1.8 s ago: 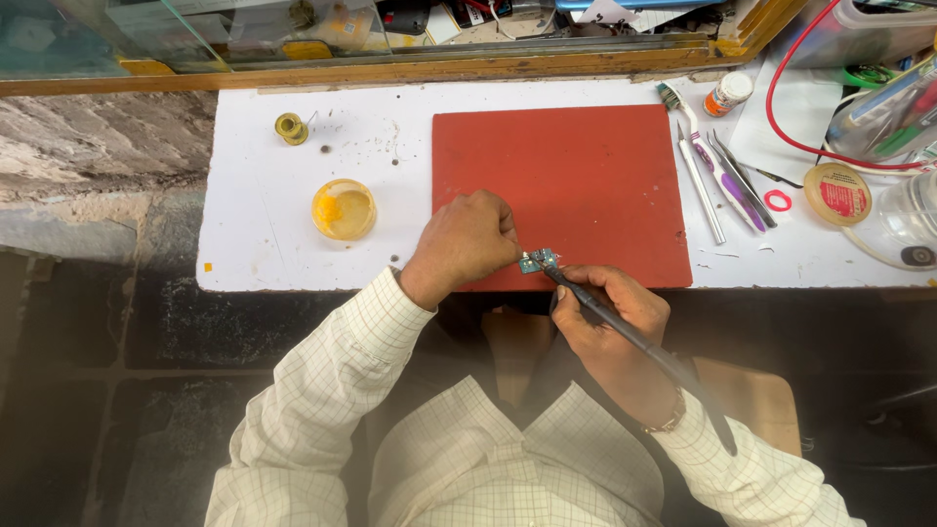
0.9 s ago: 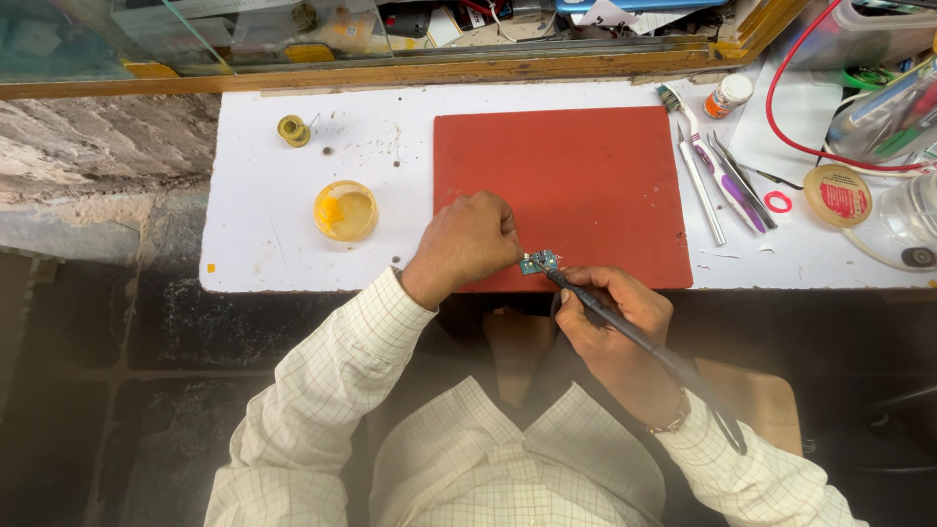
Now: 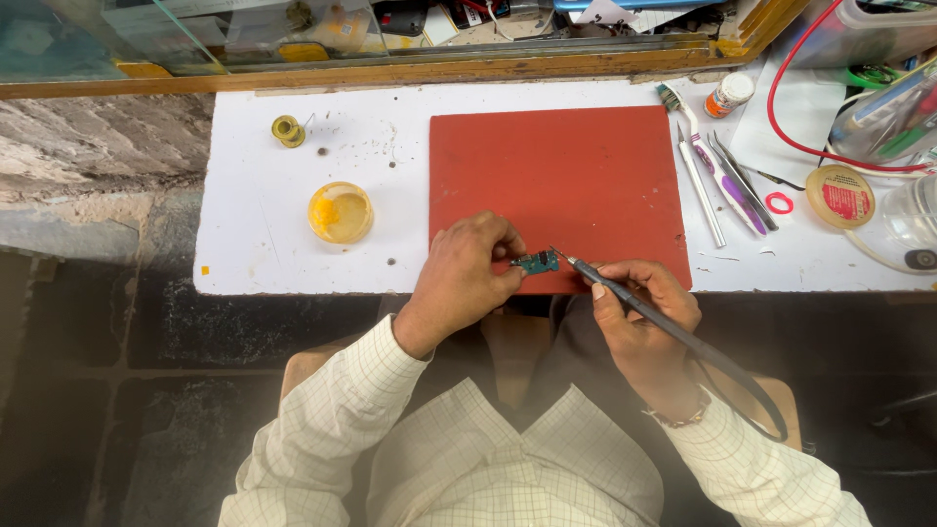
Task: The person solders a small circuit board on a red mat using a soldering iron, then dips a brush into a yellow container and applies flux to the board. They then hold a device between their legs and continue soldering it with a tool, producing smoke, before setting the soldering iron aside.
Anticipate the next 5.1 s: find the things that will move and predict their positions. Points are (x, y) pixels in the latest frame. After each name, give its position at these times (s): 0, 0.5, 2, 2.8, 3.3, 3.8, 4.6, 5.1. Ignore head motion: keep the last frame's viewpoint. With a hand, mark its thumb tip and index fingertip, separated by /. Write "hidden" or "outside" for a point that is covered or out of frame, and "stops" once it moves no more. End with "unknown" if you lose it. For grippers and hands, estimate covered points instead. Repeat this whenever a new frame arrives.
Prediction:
small blue circuit board: (537, 262) (531, 269) (531, 310) (525, 315) (522, 318) stops
black soldering iron: (630, 300) (620, 314) (632, 347) (626, 350) (625, 341) (626, 342) (634, 338) (633, 335)
left hand: (515, 271)/(511, 254) (512, 278)/(506, 261) (515, 285)/(508, 280) (504, 286)/(504, 286) (502, 291)/(500, 289) stops
right hand: (597, 286)/(603, 271) (588, 303)/(594, 281) (591, 339)/(589, 325) (584, 340)/(577, 327) (583, 335)/(576, 324) (582, 335)/(577, 326) (588, 333)/(583, 321) (589, 332)/(585, 320)

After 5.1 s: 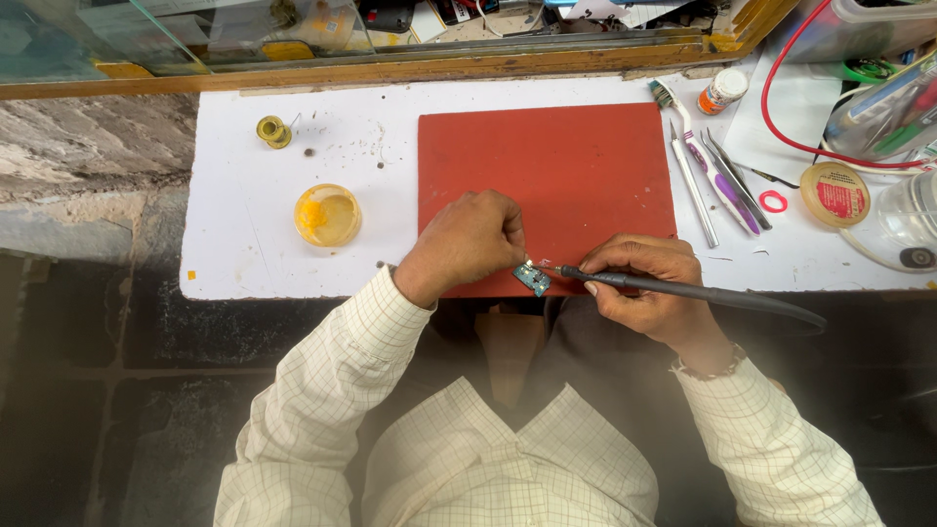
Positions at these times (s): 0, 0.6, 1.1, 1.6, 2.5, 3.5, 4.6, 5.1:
small blue circuit board: (531, 278) (533, 278) (534, 278) (534, 275) (544, 247) (546, 258) (543, 272) (545, 276)
black soldering iron: (638, 283) (640, 284) (641, 285) (645, 275) (609, 286) (645, 277) (659, 293) (660, 295)
left hand: (511, 251)/(509, 249) (512, 251)/(510, 249) (511, 251)/(509, 249) (509, 262)/(511, 249) (523, 238)/(513, 231) (532, 257)/(529, 236) stops
right hand: (594, 282)/(590, 269) (594, 283)/(590, 270) (594, 280)/(590, 270) (603, 275)/(603, 262) (564, 256)/(570, 239) (614, 260)/(616, 237) (613, 288)/(605, 269) (612, 291)/(606, 274)

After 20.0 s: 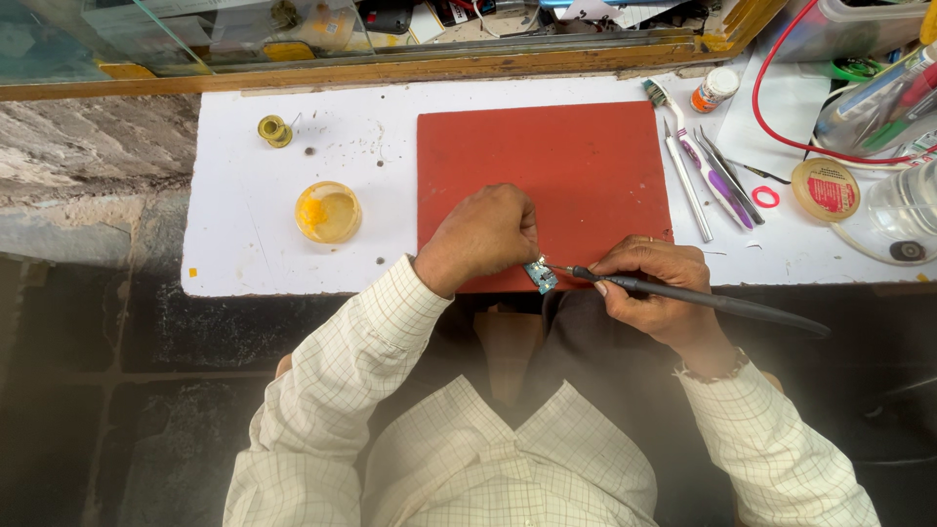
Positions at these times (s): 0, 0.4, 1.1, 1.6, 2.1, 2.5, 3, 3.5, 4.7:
small blue circuit board: (540, 275) (540, 275) (540, 268) (552, 263) (552, 258) (556, 261) (553, 261) (552, 260) (519, 195)
black soldering iron: (651, 288) (651, 288) (655, 277) (649, 271) (641, 270) (631, 274) (619, 274) (613, 274) outside
left hand: (525, 252)/(519, 247) (524, 253)/(518, 247) (527, 265)/(523, 242) (534, 253)/(520, 244) (533, 247)/(518, 239) (536, 249)/(522, 241) (530, 245)/(519, 240) (531, 243)/(520, 239) (480, 185)/(477, 170)
right hand: (604, 283)/(598, 268) (603, 285)/(598, 269) (612, 273)/(610, 260) (615, 256)/(607, 242) (593, 268)/(596, 243) (578, 280)/(588, 247) (569, 283)/(580, 246) (563, 284)/(575, 247) outside

